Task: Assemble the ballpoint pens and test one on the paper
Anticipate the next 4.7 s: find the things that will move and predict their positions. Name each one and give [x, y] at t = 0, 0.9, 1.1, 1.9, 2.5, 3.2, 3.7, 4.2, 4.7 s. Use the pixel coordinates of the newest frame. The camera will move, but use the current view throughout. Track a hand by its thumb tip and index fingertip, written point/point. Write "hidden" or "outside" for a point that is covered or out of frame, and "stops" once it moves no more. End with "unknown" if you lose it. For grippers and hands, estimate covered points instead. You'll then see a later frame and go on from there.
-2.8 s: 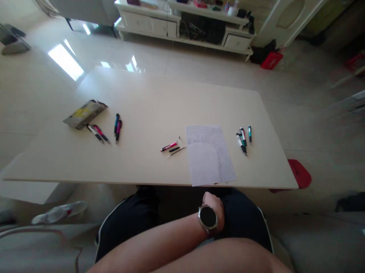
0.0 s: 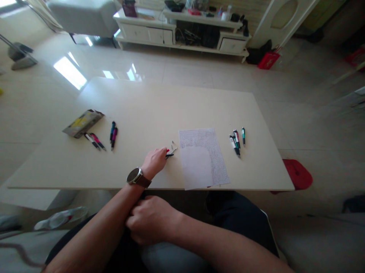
pink-red ballpoint pen (barrel): [167, 150] [166, 150] [160, 142] [167, 147] [168, 149] [159, 143] [163, 143] [157, 140] [140, 133]
thin ink refill: [173, 152] [173, 151] [174, 140] [186, 132] [173, 145] [169, 139] [171, 139] [167, 130] [151, 122]
left hand: [164, 157]/[166, 157] [166, 156]/[166, 156] [169, 150]/[161, 148] [177, 159]/[165, 155] [178, 158]/[165, 155] [168, 141]/[167, 143] [171, 143]/[170, 143] [162, 137]/[163, 139] [149, 129]/[150, 132]
right hand: [132, 231]/[136, 227] [136, 214]/[140, 211] [149, 177]/[152, 177] [188, 129]/[187, 136] [172, 143]/[173, 148] [168, 137]/[169, 140] [170, 137]/[171, 141] [163, 140]/[166, 136] [173, 141]/[175, 140]

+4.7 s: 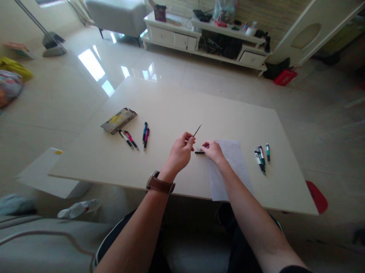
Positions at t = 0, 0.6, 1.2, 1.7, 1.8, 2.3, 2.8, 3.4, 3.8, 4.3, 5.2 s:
pink-red ballpoint pen (barrel): [189, 141] [192, 143] [200, 150] [205, 146] [205, 144] hidden hidden [205, 150] [190, 143] [190, 144] [204, 152]
thin ink refill: [197, 131] [201, 136] [204, 139] [205, 135] [210, 138] [215, 144] [215, 146] [213, 144] [196, 133] [196, 135] [211, 146]
black pen grip section: [199, 152] [199, 152] [199, 152] [199, 152] [199, 152] [199, 152] [199, 152] [199, 152] [199, 152] [201, 149] [225, 139]
left hand: [194, 138]/[195, 141] [197, 143]/[199, 145] [216, 151]/[210, 154] [217, 145]/[214, 145] [213, 143]/[213, 145] [212, 147]/[212, 152] [212, 148]/[213, 152] [211, 151]/[212, 151] [197, 144]/[197, 143] [199, 145]/[197, 144] [212, 152]/[213, 155]
right hand: [201, 149]/[202, 148] [204, 142]/[204, 143] [212, 153]/[211, 154] [220, 148]/[218, 147] [222, 145]/[221, 144] [224, 144]/[223, 143] [224, 144]/[223, 143] [215, 150]/[214, 144] [209, 149]/[205, 149] [201, 151]/[202, 151] [234, 136]/[228, 137]

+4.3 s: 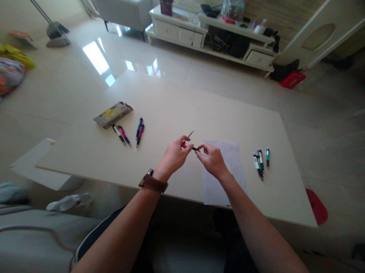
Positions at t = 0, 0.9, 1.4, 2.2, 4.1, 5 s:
pink-red ballpoint pen (barrel): [184, 143] [197, 153] [198, 152] [195, 152] [196, 150] [199, 152]
thin ink refill: [190, 134] [206, 147] hidden hidden hidden hidden
black pen grip section: [196, 149] [220, 140] [206, 149] [202, 150] [205, 149] [206, 150]
left hand: [193, 145]/[192, 144] [205, 153]/[207, 157] [202, 155]/[202, 152] [199, 154]/[198, 153] [199, 153]/[198, 154] [203, 151]/[201, 157]
right hand: [196, 151]/[197, 152] [231, 137]/[224, 138] [213, 145]/[210, 148] [209, 150]/[205, 149] unknown

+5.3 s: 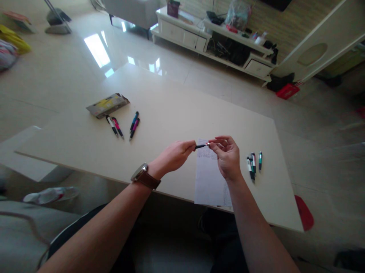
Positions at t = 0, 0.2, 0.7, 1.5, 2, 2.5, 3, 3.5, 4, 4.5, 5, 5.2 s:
pink-red ballpoint pen (barrel): [194, 148] [194, 148] [194, 150] [193, 152] [195, 151] [195, 152] [194, 152] [198, 151] [199, 148] [232, 153] [231, 161] [224, 166]
black pen grip section: [200, 146] [200, 147] [200, 150] [201, 152] [201, 151] [200, 153] [201, 151] [201, 151] [202, 145] [213, 157] [224, 168] [214, 171]
small silver pen tip: [207, 144] [206, 145] [205, 150] hidden hidden hidden hidden hidden [206, 141] [213, 156] [220, 172] [208, 174]
scribbled sheet of paper: [214, 172] [214, 172] [214, 172] [214, 172] [214, 172] [214, 172] [214, 172] [214, 172] [214, 172] [214, 172] [216, 182] [212, 185]
left hand: [198, 146]/[195, 154] [198, 147]/[196, 153] [195, 151]/[196, 153] [199, 153]/[195, 153] [198, 151]/[195, 152] [200, 153]/[197, 155] [198, 154]/[198, 153] [198, 151]/[196, 154] [200, 150]/[201, 154] [203, 169]/[204, 166] [213, 194]/[218, 190] [213, 199]/[216, 195]
right hand: [210, 144]/[217, 139] [207, 145]/[214, 141] [204, 145]/[206, 146] [205, 144]/[205, 159] [205, 144]/[205, 156] [204, 147]/[208, 164] [206, 144]/[209, 159] [204, 143]/[206, 157] [209, 152]/[209, 146] [220, 144]/[215, 148] [234, 149]/[226, 163] [221, 152]/[211, 160]

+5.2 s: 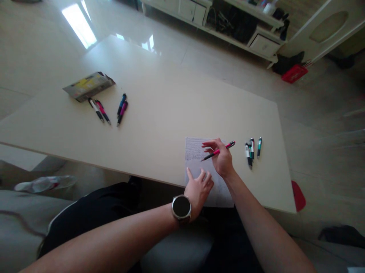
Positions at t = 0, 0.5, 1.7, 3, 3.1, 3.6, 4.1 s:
pink-red ballpoint pen (barrel): [219, 151] [208, 158] [225, 138] [256, 148] stops
black pen grip section: [208, 157] [198, 157] hidden hidden [253, 157] stops
scribbled sheet of paper: [208, 171] [207, 172] [208, 171] [219, 164] stops
purple ballpoint pen (barrel): [123, 111] [123, 111] [123, 111] [123, 111] [123, 111] [123, 111] [149, 115]
black pen grip section with silver tip: [119, 121] [119, 121] [119, 121] [119, 121] [119, 121] [119, 121] [141, 120]
left hand: [208, 185]/[212, 182] [207, 189]/[215, 182] [210, 184]/[214, 180] [190, 154]/[188, 140] [164, 136]/[156, 124] [142, 130]/[133, 127] [147, 130]/[143, 130]
right hand: [217, 137]/[207, 146] [194, 158]/[195, 159] [219, 140]/[225, 129] [230, 151]/[227, 151] [225, 154]/[223, 153] [208, 151]/[208, 153] [209, 158]/[208, 153]

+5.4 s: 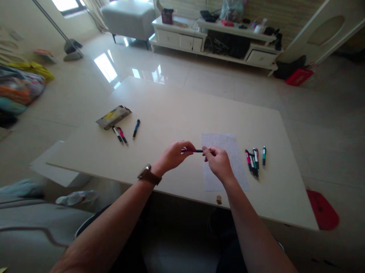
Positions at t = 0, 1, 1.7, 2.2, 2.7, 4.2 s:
purple ballpoint pen (barrel): [189, 151] [190, 150] [190, 151] [190, 151] [186, 151] [162, 160]
black pen grip section with silver tip: [199, 151] [198, 150] [198, 150] [205, 150] [216, 145] [220, 145]
left hand: [195, 153]/[196, 151] [192, 150]/[197, 147] [192, 151]/[196, 147] [192, 151]/[197, 146] [188, 152]/[192, 144] [195, 157]/[196, 157]
right hand: [201, 147]/[202, 156] [202, 150]/[205, 150] [201, 149]/[205, 147] [200, 150]/[203, 146] [210, 142]/[214, 142] [220, 141]/[216, 143]

